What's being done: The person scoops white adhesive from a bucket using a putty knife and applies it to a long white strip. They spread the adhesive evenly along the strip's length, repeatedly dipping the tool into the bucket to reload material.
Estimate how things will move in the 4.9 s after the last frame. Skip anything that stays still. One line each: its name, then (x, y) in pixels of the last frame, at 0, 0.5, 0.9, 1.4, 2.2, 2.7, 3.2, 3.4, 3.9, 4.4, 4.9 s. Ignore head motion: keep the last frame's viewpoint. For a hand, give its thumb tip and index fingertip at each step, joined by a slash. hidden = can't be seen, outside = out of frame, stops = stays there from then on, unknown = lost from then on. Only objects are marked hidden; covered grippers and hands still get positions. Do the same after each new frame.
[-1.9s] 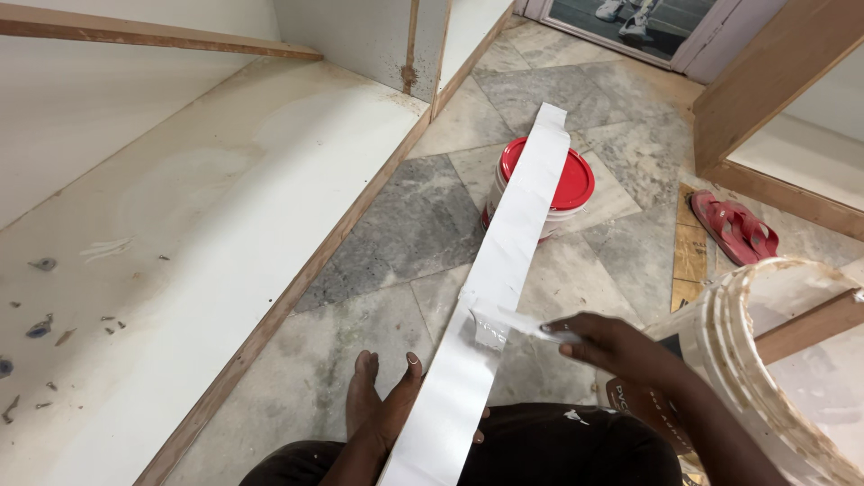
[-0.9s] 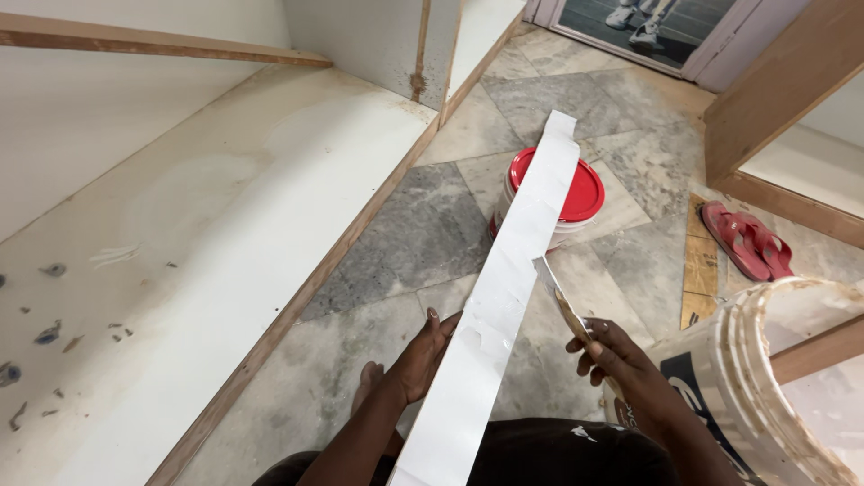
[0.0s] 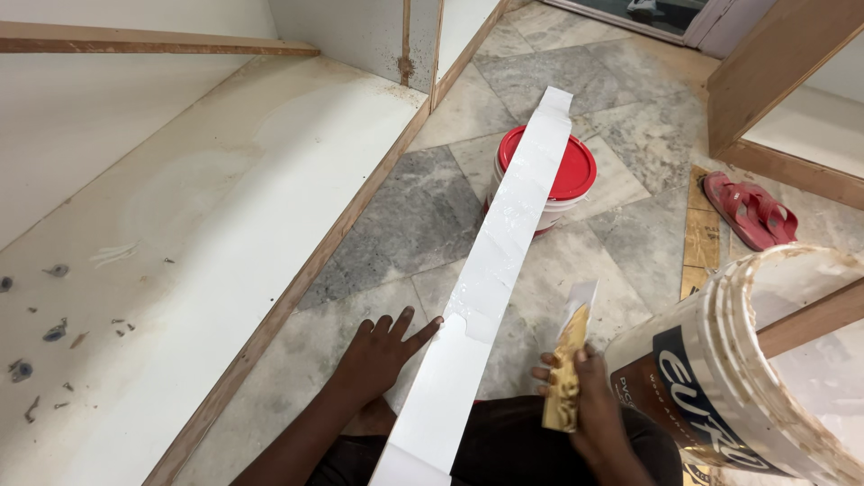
flat white and gold spreader: (570, 351) (517, 370) (522, 370) (539, 363) (509, 359) (499, 347) (478, 317) (468, 342) (516, 364) (489, 331) (504, 338)
left hand: (393, 348)/(435, 320) (398, 373)/(432, 337) (378, 378)/(423, 349) (404, 369)/(393, 364) (402, 372)/(454, 380) (407, 372)/(460, 381) (408, 374)/(451, 383) (407, 371)/(453, 381) (395, 367)/(430, 374) (379, 372)/(438, 373) (378, 370)/(455, 383)
right hand: (581, 351)/(570, 340) (530, 367)/(523, 360) (537, 366)/(529, 359) (550, 364)/(540, 347) (523, 396)/(520, 365) (526, 370)/(520, 355) (499, 343)/(494, 327) (498, 366)/(488, 347) (536, 396)/(526, 370) (507, 377)/(495, 337) (528, 374)/(520, 343)

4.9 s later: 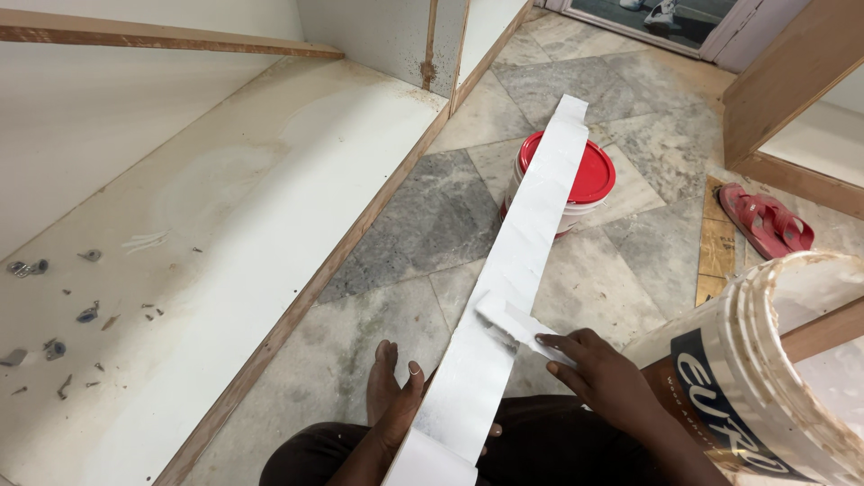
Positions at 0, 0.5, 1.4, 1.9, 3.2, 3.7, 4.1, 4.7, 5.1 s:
long white strip: (508, 286) (504, 291) (506, 286) (505, 284) (511, 284) (511, 284) (515, 285) (512, 287) (527, 285)
flat white and gold spreader: (527, 331) (479, 356) (506, 337) (551, 293) (540, 318) (556, 370) (522, 391) (548, 344) (578, 385)
left hand: (402, 357)/(475, 375) (403, 357)/(440, 361) (418, 349)/(394, 339) (420, 358)/(385, 340) (405, 347)/(475, 359) (410, 348)/(466, 359) (412, 348)/(439, 346) (427, 351)/(452, 342) (455, 356)/(465, 338)
right hand: (550, 366)/(542, 337) (518, 386)/(501, 359) (540, 371)/(530, 347) (567, 324)/(563, 307) (539, 357)/(549, 325) (579, 417)/(573, 371) (553, 418)/(542, 386) (555, 389)/(553, 354) (536, 398)/(544, 386)

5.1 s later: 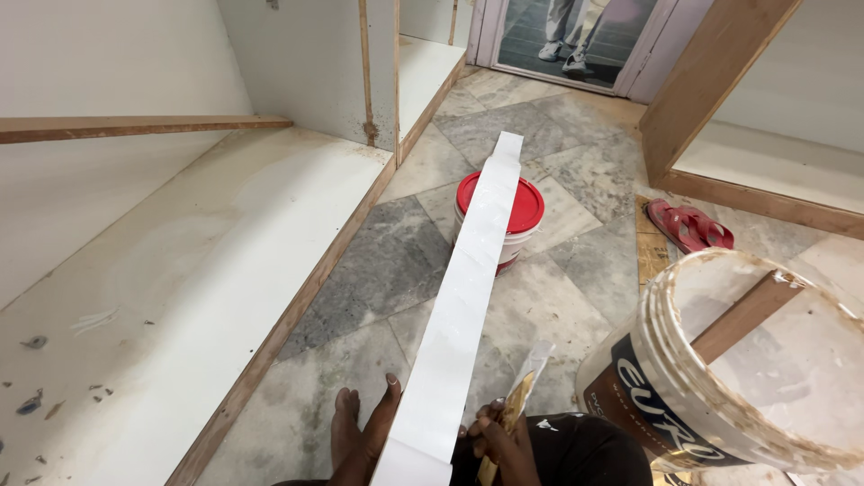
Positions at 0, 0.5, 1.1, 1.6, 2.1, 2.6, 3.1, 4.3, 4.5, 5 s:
long white strip: (459, 311) (462, 316) (435, 381) (428, 371) (381, 445) outside (403, 399) (470, 269) stops
flat white and gold spreader: (520, 398) (509, 406) (503, 388) (497, 357) (451, 358) (465, 353) (490, 353) outside outside (662, 239)
wooden stirring stick: (745, 317) (745, 317) (745, 317) (745, 317) (745, 317) (745, 317) (745, 317) (745, 317) (745, 317) (714, 312)
left hand: (392, 386)/(408, 370) (405, 341)/(451, 349) (381, 450)/(368, 416) (354, 481)/(340, 441) outside outside outside (697, 278)/(684, 245) (802, 349)/(784, 331) (681, 274)/(667, 258)
right hand: (483, 417)/(492, 405) (468, 419)/(474, 408) (466, 398)/(477, 380) (463, 373)/(480, 350) (449, 362)/(463, 346) (435, 360)/(449, 349) (450, 370)/(468, 343) outside (858, 391)/outside (717, 319)/(719, 319)

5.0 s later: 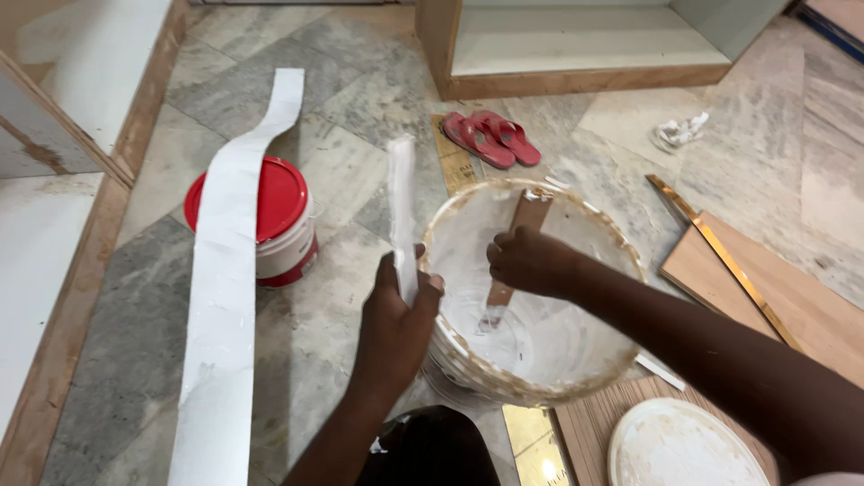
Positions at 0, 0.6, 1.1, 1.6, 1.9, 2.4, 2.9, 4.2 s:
flat white and gold spreader: (404, 236) (418, 266) (441, 297) (422, 369) (477, 429) (509, 434) (525, 445) (687, 395)
wooden stirring stick: (514, 257) (620, 272) (685, 344) (815, 432) outside outside outside hidden
left hand: (434, 278)/(422, 252) (429, 319)/(387, 275) (457, 356)/(414, 304) (439, 445)/(413, 385) outside/(460, 425) outside/(488, 432) outside/(503, 430) (440, 260)/(406, 231)
right hand: (518, 266)/(520, 264) (655, 297)/(636, 274) (743, 402)/(770, 414) outside outside outside outside (677, 458)/(677, 417)

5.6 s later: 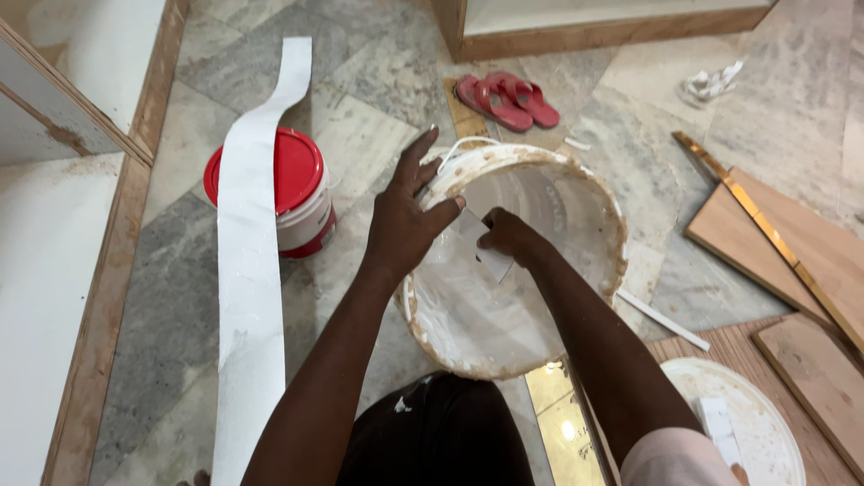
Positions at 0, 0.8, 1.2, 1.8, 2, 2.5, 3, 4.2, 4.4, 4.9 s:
long white strip: (250, 297) (250, 297) (250, 297) (250, 297) (250, 297) (250, 297) (250, 297) (250, 297) (250, 297) (236, 374)
flat white and gold spreader: (483, 246) (472, 250) (466, 204) hidden hidden hidden hidden (497, 243) (515, 237) (394, 311)
large white adhesive bucket: (513, 263) (502, 267) (503, 264) (496, 262) (498, 263) (498, 272) (499, 271) (491, 252) (449, 238) (371, 247)
left hand: (462, 207)/(433, 131) (451, 203)/(426, 131) (450, 201)/(424, 132) (444, 201)/(431, 134) (443, 203)/(428, 136) (447, 209)/(430, 140) (446, 211)/(429, 141) (413, 198)/(353, 143) (344, 207)/(280, 176) (190, 313)/(177, 297)
right hand: (478, 246)/(482, 229) (464, 234)/(457, 221) (453, 226)/(461, 206) (422, 238)/(424, 218) (423, 248)/(418, 228) (476, 252)/(458, 243) (468, 254)/(467, 253) (494, 241)/(487, 235) (520, 237)/(505, 236) (408, 334)/(397, 307)

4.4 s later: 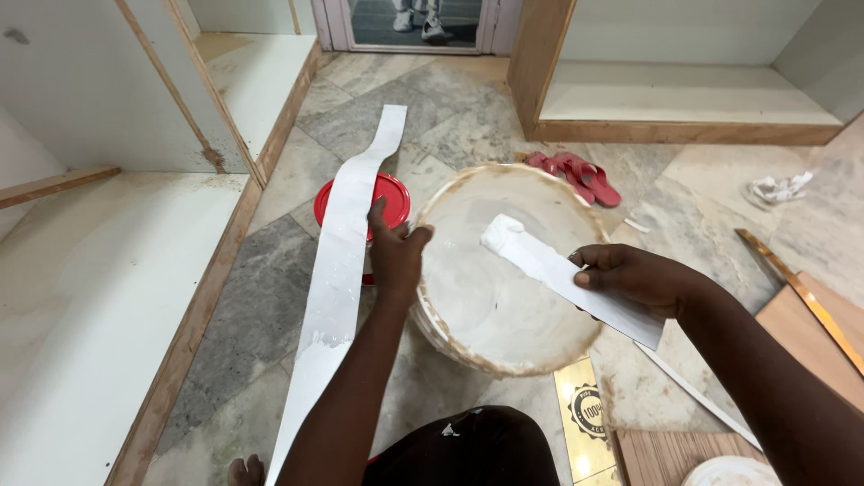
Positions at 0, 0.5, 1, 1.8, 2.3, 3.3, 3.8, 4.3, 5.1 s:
long white strip: (329, 317) (317, 353) (318, 370) (309, 368) (310, 369) (295, 369) (296, 368) (326, 352) (321, 351)
flat white and gold spreader: (570, 279) (462, 318) (331, 385) (335, 437) (396, 408) (363, 389) (366, 387) (569, 246) (649, 248)
large white adhesive bucket: (510, 273) (448, 269) stops
left hand: (430, 231)/(383, 201) (290, 296)/(277, 284) (274, 470)/(289, 453) (269, 464)/(264, 428) (274, 462)/(268, 424) (271, 467)/(262, 427) (275, 463)/(264, 425) (279, 458)/(280, 431) (244, 446)/(240, 435)
right hand: (575, 279)/(561, 279) (474, 336)/(463, 317) (374, 416)/(352, 386) (379, 458)/(359, 440) (400, 407)/(396, 388) (363, 385)/(364, 371) (367, 383)/(364, 372) (605, 275)/(599, 249) (677, 259)/(679, 251)

